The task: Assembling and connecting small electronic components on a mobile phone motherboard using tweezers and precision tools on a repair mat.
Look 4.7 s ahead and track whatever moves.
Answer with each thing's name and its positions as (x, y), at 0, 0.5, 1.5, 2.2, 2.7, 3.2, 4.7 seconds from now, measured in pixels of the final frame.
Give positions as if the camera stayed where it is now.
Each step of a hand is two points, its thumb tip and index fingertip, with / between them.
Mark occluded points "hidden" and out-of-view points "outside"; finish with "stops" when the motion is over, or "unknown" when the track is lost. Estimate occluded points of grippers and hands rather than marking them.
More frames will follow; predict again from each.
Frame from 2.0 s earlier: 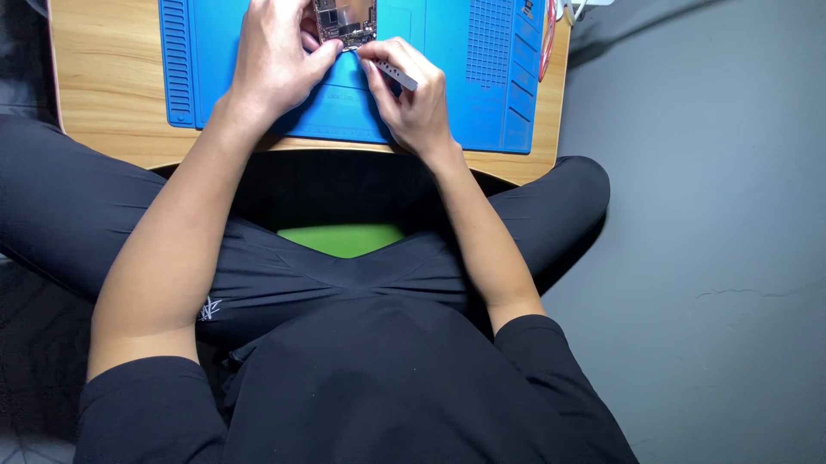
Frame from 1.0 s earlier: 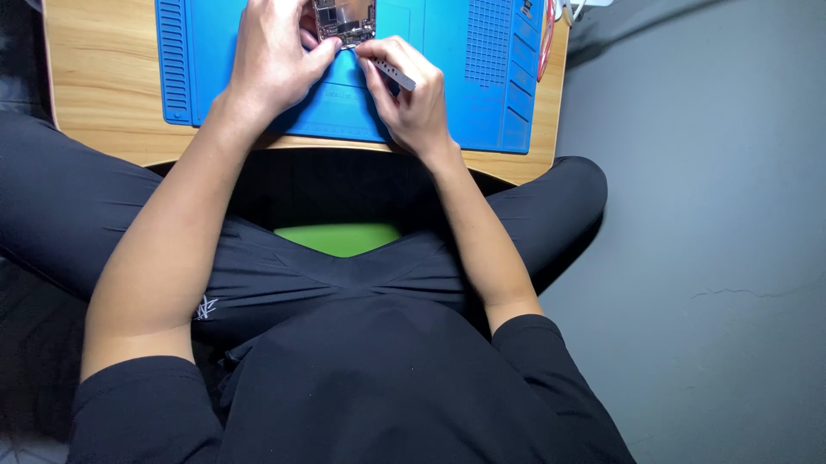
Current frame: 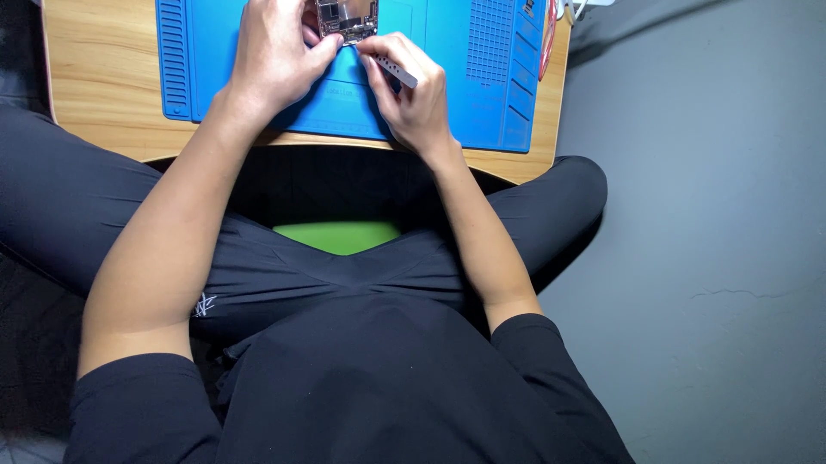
metal tweezers: (387, 66) (388, 68) (388, 68) (387, 67) (388, 67) (387, 67) (431, 53)
left hand: (339, 33)/(330, 11) (338, 33)/(331, 10) (337, 32)/(330, 12) (338, 32)/(329, 12) (338, 33)/(331, 12) (339, 34)/(330, 9) (338, 37)/(324, 32)
right hand: (365, 55)/(359, 51) (365, 58)/(358, 53) (366, 57)/(359, 52) (366, 57)/(359, 52) (368, 57)/(359, 53) (365, 57)/(360, 53) (410, 45)/(407, 39)

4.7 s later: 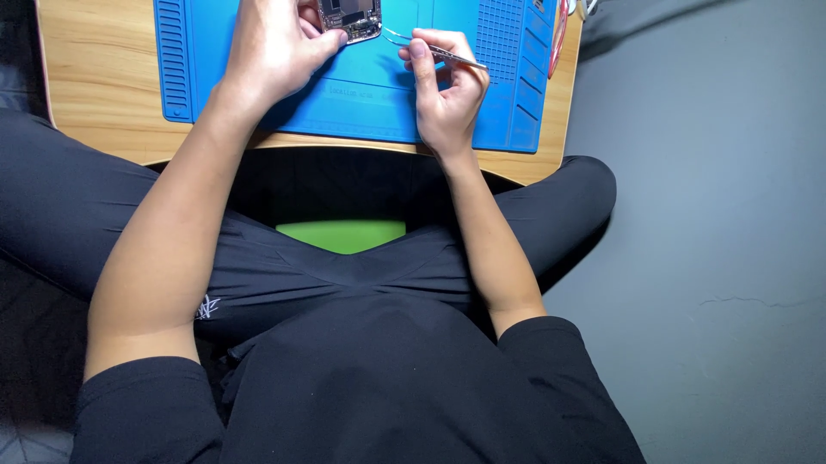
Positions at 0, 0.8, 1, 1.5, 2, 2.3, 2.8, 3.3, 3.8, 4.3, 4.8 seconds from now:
opened phone with exposed motherboard: (350, 12) (349, 6) (336, 3) outside outside outside outside outside outside outside (346, 2)
metal tweezers: (439, 52) (502, 35) stops
blue plastic pry tool: hidden hidden hidden hidden hidden hidden hidden hidden (401, 26) (395, 10) (379, 1)
left hand: (342, 34)/(327, 28) (342, 32)/(337, 23) (336, 24)/(327, 15) (334, 25)/(328, 21) (332, 30)/(322, 1) (338, 41)/outside (334, 42)/outside (335, 35)/(321, 26) (345, 36)/(338, 19) (350, 33)/(341, 21) (349, 33)/(332, 21)
right hand: (417, 44)/(413, 38) (484, 39)/(506, 7) (485, 40)/(496, 11) (485, 33)/(495, 6) unknown

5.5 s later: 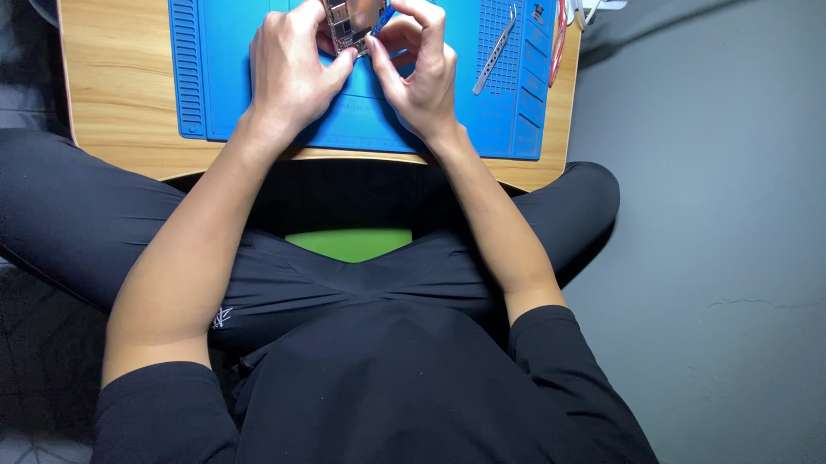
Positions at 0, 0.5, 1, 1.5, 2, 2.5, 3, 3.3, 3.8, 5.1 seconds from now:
right hand: (368, 42)/(394, 7) (368, 44)/(394, 10) (367, 43)/(393, 10) (365, 44)/(392, 13) (365, 44)/(392, 14) (365, 44)/(393, 17) (364, 44)/(390, 14) (365, 41)/(382, 12) (364, 22)/(370, 15) (358, 14)/(394, 37)

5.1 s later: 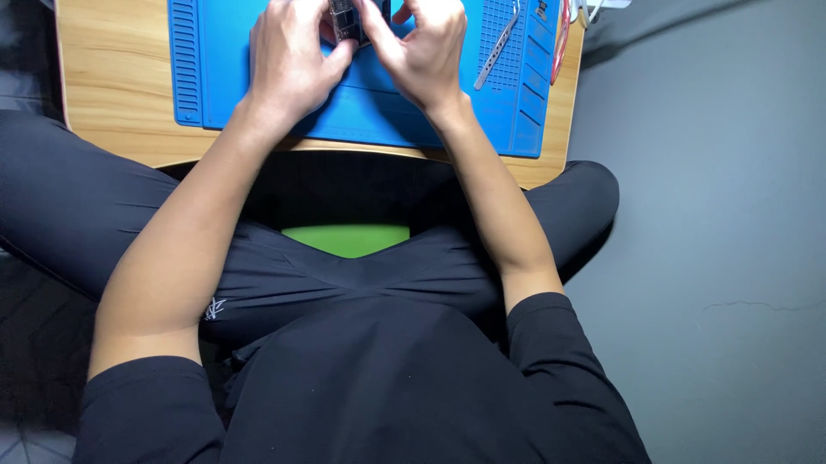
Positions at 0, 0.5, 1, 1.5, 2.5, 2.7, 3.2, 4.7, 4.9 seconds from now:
right hand: (362, 1)/(397, 26) outside/(384, 12) (369, 0)/(385, 10) outside/(371, 4) outside/(374, 2) (362, 1)/(373, 5) outside/(382, 0) unknown

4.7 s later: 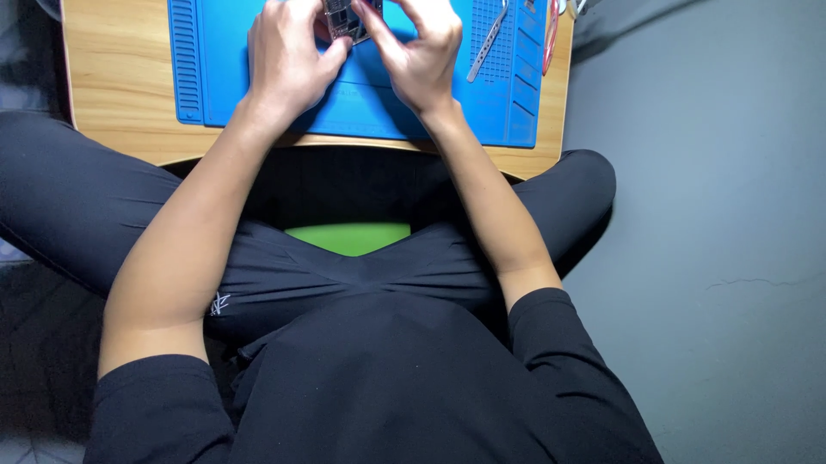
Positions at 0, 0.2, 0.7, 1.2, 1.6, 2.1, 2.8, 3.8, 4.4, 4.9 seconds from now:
opened phone with exposed motherboard: (348, 13) (349, 11) outside outside outside outside (377, 56) (372, 68) stops
left hand: (346, 34)/(335, 18) (348, 32)/(334, 25) (379, 32)/(370, 4) (376, 36)/(373, 44) (378, 43)/(371, 43) outside (360, 49)/(349, 7) (360, 53)/(357, 17) (375, 59)/(363, 30) (376, 63)/(363, 41)

